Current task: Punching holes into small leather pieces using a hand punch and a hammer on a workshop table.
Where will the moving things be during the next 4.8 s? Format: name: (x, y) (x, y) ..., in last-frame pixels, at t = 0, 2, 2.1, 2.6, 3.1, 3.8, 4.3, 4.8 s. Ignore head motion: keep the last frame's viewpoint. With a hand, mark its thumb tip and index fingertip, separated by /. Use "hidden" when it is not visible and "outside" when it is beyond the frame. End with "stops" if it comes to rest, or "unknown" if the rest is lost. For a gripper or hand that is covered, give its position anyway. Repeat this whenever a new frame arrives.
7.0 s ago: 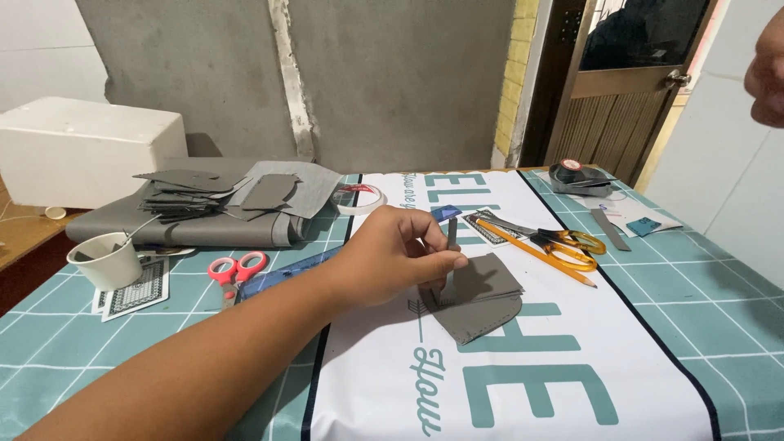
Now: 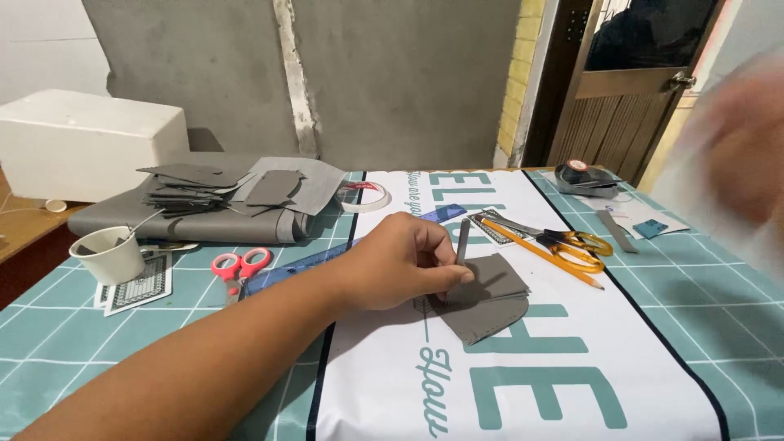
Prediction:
small black hammer: hidden hidden (549, 194) hidden hidden (542, 221) hidden hidden
left hand: (465, 278)/(456, 284) (470, 279)/(451, 285) (472, 281)/(446, 287) (469, 281)/(443, 285) stops
right hand: (744, 175)/(710, 176) (679, 198)/(646, 198) (713, 189)/(655, 195) (678, 202)/(656, 223) (718, 129)/(692, 165) (683, 198)/(634, 209) (696, 190)/(681, 193) unknown

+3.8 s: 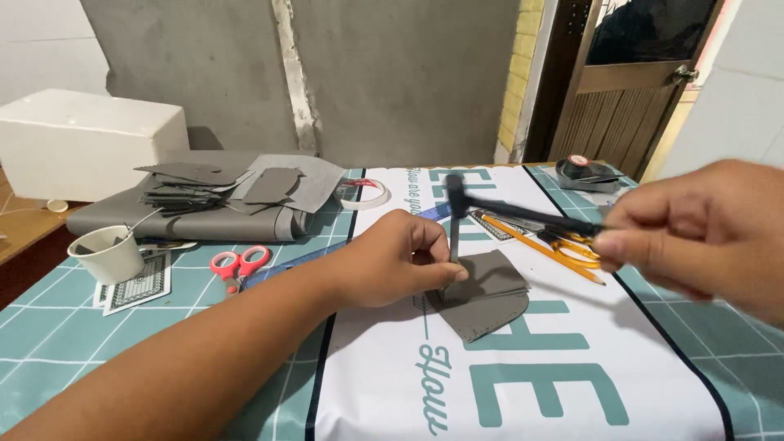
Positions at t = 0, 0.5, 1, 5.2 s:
right hand: (679, 192)/(631, 205) (694, 184)/(679, 188) unknown

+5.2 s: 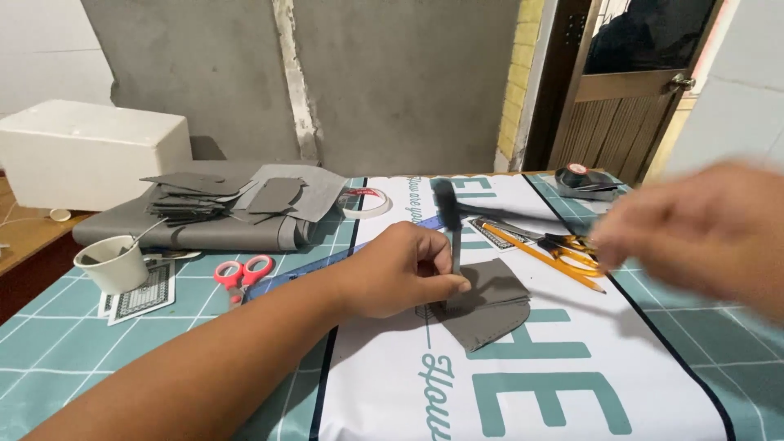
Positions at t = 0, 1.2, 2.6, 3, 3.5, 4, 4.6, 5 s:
metal hand punch: (456, 266) (457, 263) (443, 235) (450, 227) (450, 234) stops
small black hammer: (533, 225) (502, 202) (507, 149) (553, 168) (544, 151) hidden hidden hidden
layered gray leather pieces: (483, 304) (483, 304) (472, 279) stops
left hand: (466, 285)/(431, 286) (461, 284)/(447, 287) (452, 229)/(434, 251) (458, 222)/(444, 242) (459, 233)/(440, 252) stops
right hand: (601, 233)/(598, 277) (498, 215)/(508, 246) (547, 169)/(551, 226) (599, 181)/(602, 235) (581, 195)/(577, 229) (718, 32)/(661, 81) (595, 182)/(621, 221) (711, 41)/(664, 88)

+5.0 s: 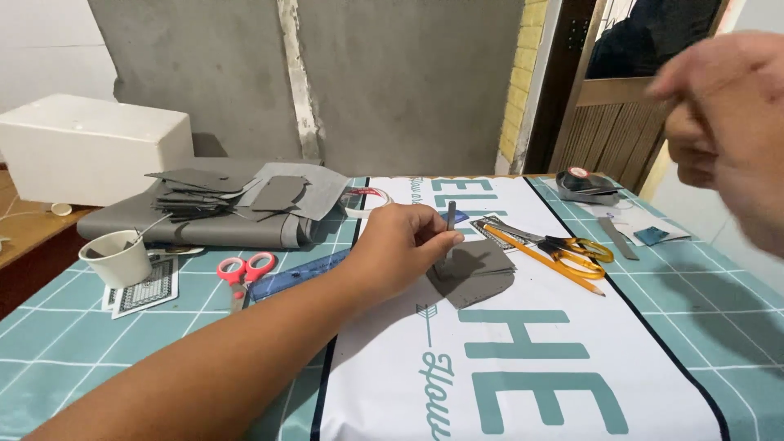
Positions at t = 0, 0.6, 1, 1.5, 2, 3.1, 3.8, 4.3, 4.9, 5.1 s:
right hand: (704, 47)/(660, 92) (638, 168)/(602, 183) (651, 104)/(625, 130) (651, 152)/(597, 172) (609, 182)/(594, 213) (639, 143)/(632, 169) (638, 173)/(603, 208) (612, 178)/(596, 238) (687, 73)/(679, 112) (602, 182)/(597, 165)

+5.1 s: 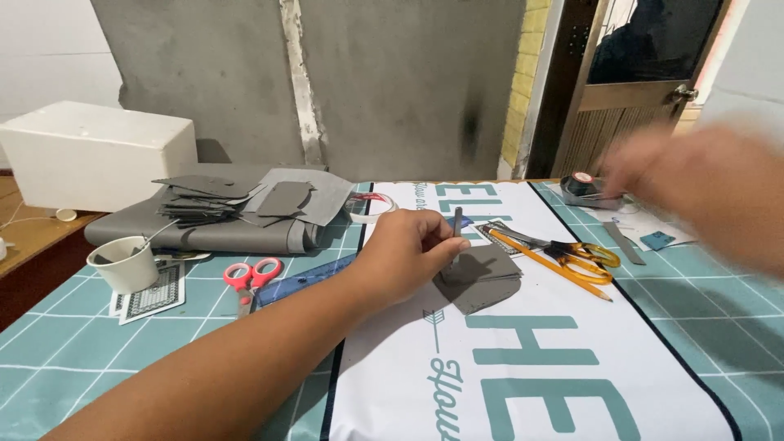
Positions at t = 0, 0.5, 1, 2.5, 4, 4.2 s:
metal hand punch: (457, 241) (459, 241) (458, 240) (496, 208) (481, 223) (468, 243)
small black hammer: hidden hidden (592, 72) (477, 230) stops
layered gray leather pieces: (479, 278) (479, 278) (479, 278) (491, 253) (487, 274) (481, 281)
left hand: (465, 242)/(445, 258) (466, 243)/(444, 259) (467, 241)/(444, 258) (439, 205)/(435, 190) (472, 279)/(476, 222) (456, 311)/(459, 206)
right hand: (605, 184)/(599, 167) (639, 174)/(625, 174) (662, 94)/(641, 153) (492, 204)/(486, 219) (470, 231)/(464, 245) (462, 244)/(460, 254)

